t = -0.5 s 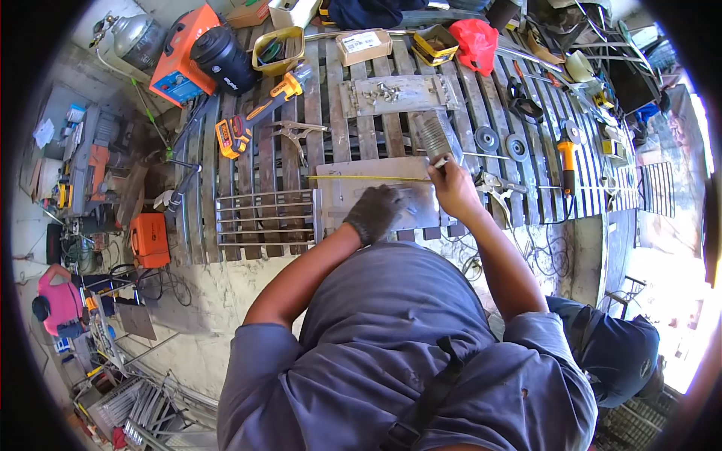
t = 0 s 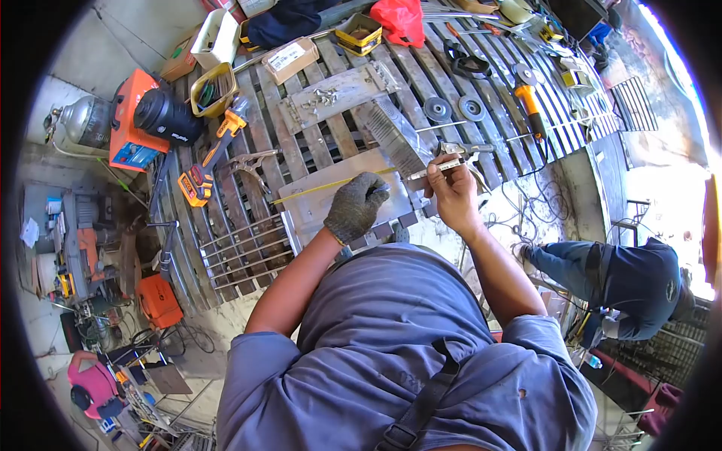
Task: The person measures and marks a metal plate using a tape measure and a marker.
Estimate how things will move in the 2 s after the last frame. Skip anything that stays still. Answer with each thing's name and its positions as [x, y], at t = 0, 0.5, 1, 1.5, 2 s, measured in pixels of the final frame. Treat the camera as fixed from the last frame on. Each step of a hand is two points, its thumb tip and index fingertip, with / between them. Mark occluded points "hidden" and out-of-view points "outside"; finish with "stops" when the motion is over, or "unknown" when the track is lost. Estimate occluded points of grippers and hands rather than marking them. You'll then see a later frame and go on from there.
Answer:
white marker pen with red label: [435, 169] [408, 183] [353, 190] [323, 197] [318, 200]
left hand: [384, 193]/[379, 186] [377, 203]/[373, 190] [337, 203]/[331, 197] [307, 208]/[304, 203] [295, 224]/[290, 210]
right hand: [428, 167]/[430, 169] [402, 176]/[408, 185] [354, 210]/[369, 212] [231, 419]/[179, 408] [523, 110]/[539, 108]

